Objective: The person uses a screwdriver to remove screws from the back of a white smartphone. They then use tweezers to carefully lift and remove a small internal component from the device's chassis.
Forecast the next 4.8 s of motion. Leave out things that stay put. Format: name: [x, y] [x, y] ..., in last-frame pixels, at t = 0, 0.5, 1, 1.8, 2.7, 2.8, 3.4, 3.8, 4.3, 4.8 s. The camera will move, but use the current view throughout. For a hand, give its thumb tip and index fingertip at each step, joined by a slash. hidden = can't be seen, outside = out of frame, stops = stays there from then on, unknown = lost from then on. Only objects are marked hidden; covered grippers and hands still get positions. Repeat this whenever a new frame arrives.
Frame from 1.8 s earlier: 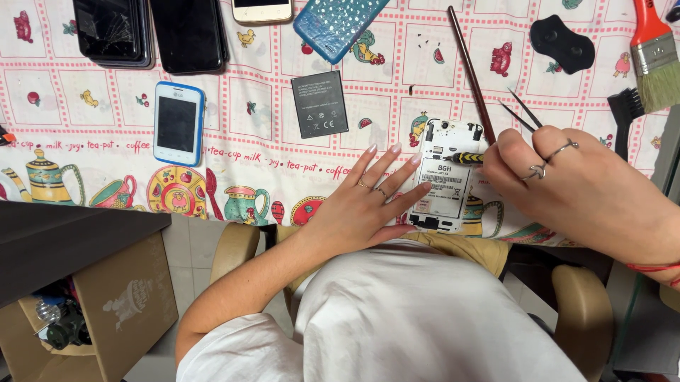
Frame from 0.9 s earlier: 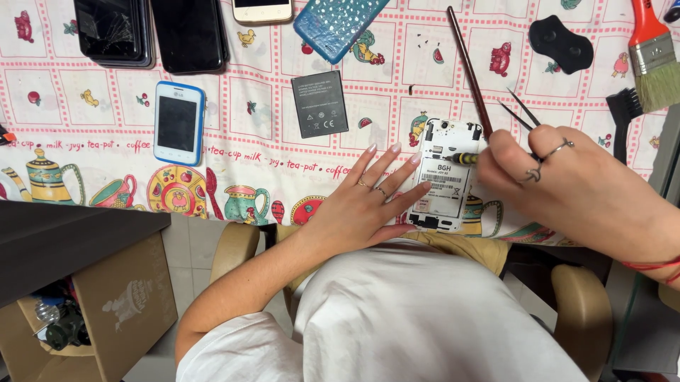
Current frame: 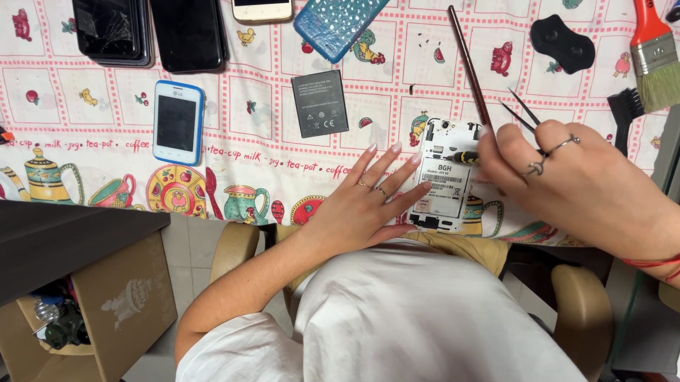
yellow and black screwdriver: [471, 157] [490, 168] [490, 161] [489, 163] [484, 176] [484, 175] [479, 161] stops
right hand: [512, 156]/[491, 138] [485, 186]/[486, 157] [485, 175]/[493, 153] [486, 177]/[491, 157] [515, 213]/[481, 182] [518, 207]/[486, 184] [500, 174]/[503, 136] [479, 183]/[528, 157] [524, 160]/[514, 154] [501, 162]/[516, 154]

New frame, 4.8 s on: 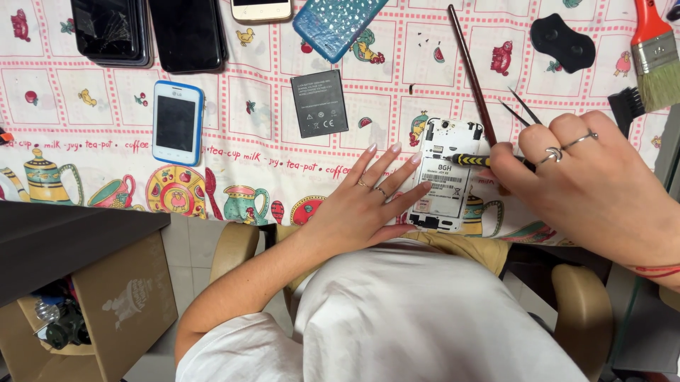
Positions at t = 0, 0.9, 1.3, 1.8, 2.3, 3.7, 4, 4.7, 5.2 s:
yellow and black screwdriver: [481, 160] [486, 160] [489, 158] [487, 156] [483, 159] [498, 133] [495, 137] stops
right hand: [501, 161]/[516, 153] [479, 168]/[537, 167] [482, 164]/[546, 164] [486, 164]/[533, 159] [485, 166]/[523, 157] [512, 120]/[527, 140] [513, 125]/[524, 143] [509, 127]/[522, 154] [504, 126]/[525, 153]

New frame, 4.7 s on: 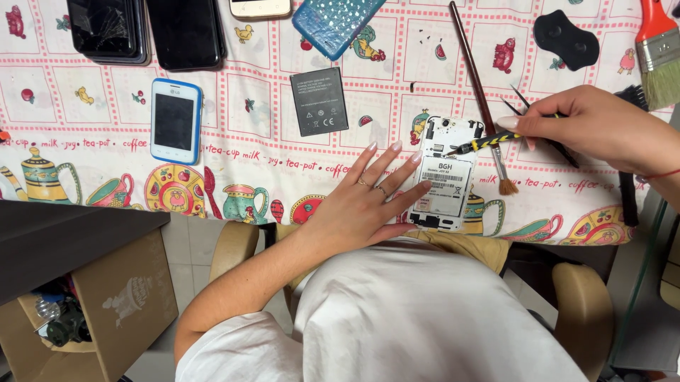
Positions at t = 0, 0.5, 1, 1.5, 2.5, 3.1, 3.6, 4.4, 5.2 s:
yellow and black screwdriver: [498, 138] [497, 137] [533, 87] [554, 83] [576, 89] stops
black tweezers: [552, 143] [552, 143] [552, 143] [552, 143] [460, 170] [455, 164] [458, 169] [459, 167] [492, 76]
right hand: [511, 125]/[524, 153] [506, 124]/[528, 152] [558, 71]/[560, 106] [543, 111]/[591, 95] [488, 179]/[487, 170] [480, 176]/[480, 168] [478, 183]/[478, 178] [479, 182]/[479, 176] [491, 80]/[501, 86]

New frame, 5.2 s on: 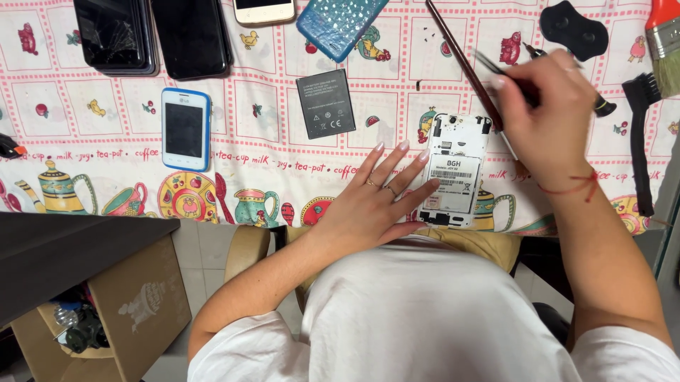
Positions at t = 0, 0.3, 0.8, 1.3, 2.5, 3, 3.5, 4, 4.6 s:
white smartphone with open back: [455, 171] [455, 171] [455, 171] [455, 171] [452, 172] [460, 170] [458, 160] [443, 153] [434, 160]
black tweezers: [505, 74] [484, 59] [505, 96] [605, 111] [519, 133] [560, 175] [561, 169] [526, 214] [526, 192]
thin brown-handled paintbrush: [469, 69] [469, 69] [473, 68] [588, 67] [609, 98] stops
left hand: [427, 227]/[436, 183] [427, 227]/[437, 184] [428, 227]/[437, 183] [428, 227]/[439, 184] [428, 227]/[435, 182] [404, 193]/[406, 170] [429, 213]/[408, 179] [391, 172]/[392, 162] [404, 181]/[394, 155]
right hand: [498, 75]/[508, 80] [477, 61]/[488, 62] [491, 110]/[513, 105] [585, 111]/[607, 114] [499, 132]/[488, 124] [542, 173]/[527, 161] [541, 173]/[526, 158] [512, 220]/[491, 201] [509, 193]/[488, 180]

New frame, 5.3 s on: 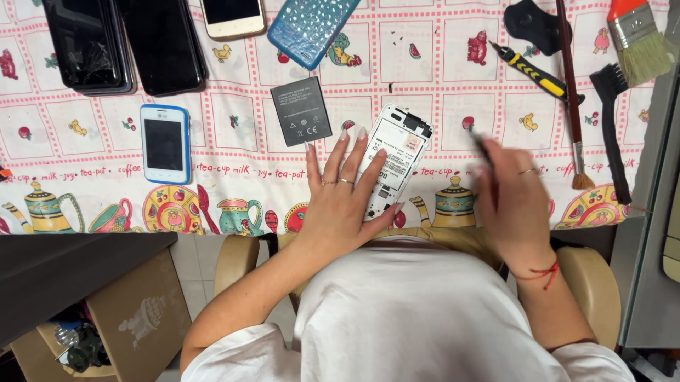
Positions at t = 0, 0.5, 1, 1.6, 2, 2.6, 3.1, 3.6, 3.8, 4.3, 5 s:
white smartphone with open back: [393, 161] [399, 167] [407, 174] [413, 182] stops
yellow and black screwdriver: [533, 73] [536, 68] [490, 96] [456, 128] [450, 134] [441, 137] [428, 140] [425, 140] [424, 141] [422, 141] [451, 132]
black tweezers: [484, 157] [466, 110] [466, 110] [466, 110] [466, 110] [466, 110] [466, 110] [466, 110] [466, 110] hidden hidden
left hand: [400, 207]/[384, 151] [411, 228]/[394, 164] [386, 233]/[398, 180] [382, 233]/[407, 197] [394, 217]/[415, 198] [393, 217]/[413, 197] [395, 235]/[412, 199] stops
right hand: [481, 169]/[484, 138] [533, 81]/[560, 57] [513, 94]/[517, 95] [508, 121]/[496, 126] [495, 128]/[486, 129] [490, 132]/[480, 134] [461, 128]/[469, 141] [435, 146]/[433, 143] [431, 146]/[411, 105] [446, 137]/[446, 123] [450, 143]/[437, 134]

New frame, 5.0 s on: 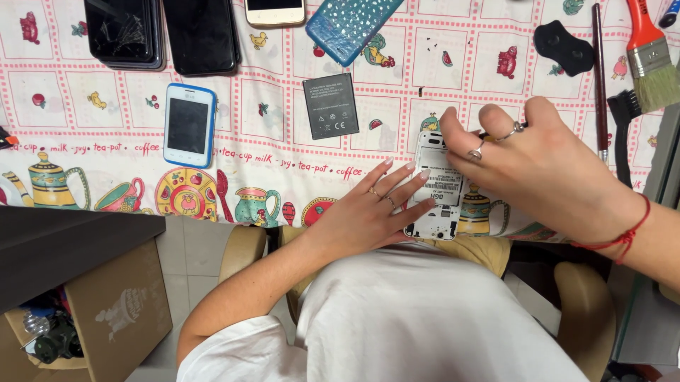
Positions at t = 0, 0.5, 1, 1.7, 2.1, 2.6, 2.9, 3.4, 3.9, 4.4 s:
yellow and black screwdriver: [486, 137] [456, 142] hidden hidden [452, 141] [462, 142] [451, 141] [467, 142] stops
right hand: [483, 148]/[469, 139] [489, 139]/[468, 116] [485, 145]/[475, 147] [487, 145]/[473, 145] [493, 140]/[475, 137] [461, 147]/[488, 127] [473, 148]/[470, 136] [497, 139]/[495, 132] [500, 142]/[501, 140] [502, 139]/[501, 134]

